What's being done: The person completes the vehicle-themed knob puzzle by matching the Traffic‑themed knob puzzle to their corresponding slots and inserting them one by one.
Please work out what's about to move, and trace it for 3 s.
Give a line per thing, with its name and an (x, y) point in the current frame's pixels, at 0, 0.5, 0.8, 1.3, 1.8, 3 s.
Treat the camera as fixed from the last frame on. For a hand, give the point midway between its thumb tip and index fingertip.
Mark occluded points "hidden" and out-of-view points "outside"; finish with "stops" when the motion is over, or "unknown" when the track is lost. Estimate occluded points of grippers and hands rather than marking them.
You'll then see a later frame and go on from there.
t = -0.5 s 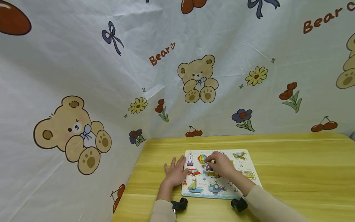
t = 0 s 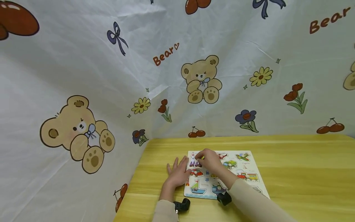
right hand: (199, 161) (195, 160) (194, 160) (193, 160) (193, 162) (224, 153)

